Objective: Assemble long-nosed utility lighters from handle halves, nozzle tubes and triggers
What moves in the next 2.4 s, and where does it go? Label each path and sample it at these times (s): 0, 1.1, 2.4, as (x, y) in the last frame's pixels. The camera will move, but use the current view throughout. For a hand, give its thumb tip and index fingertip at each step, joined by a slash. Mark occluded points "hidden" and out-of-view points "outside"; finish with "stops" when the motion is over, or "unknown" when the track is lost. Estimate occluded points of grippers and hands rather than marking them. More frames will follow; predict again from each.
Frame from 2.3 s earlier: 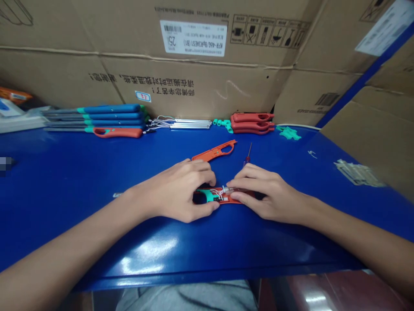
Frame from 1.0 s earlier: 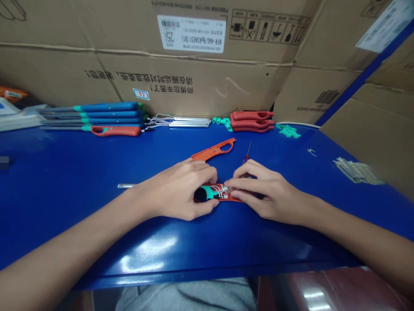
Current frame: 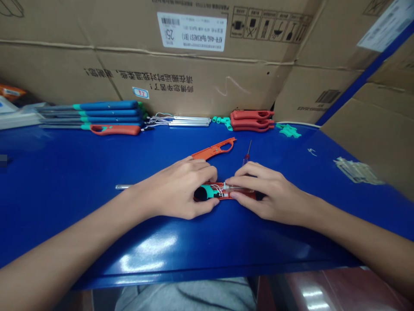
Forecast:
right hand: (235, 192)/(227, 188) (235, 191)/(228, 192) (246, 185)/(227, 184)

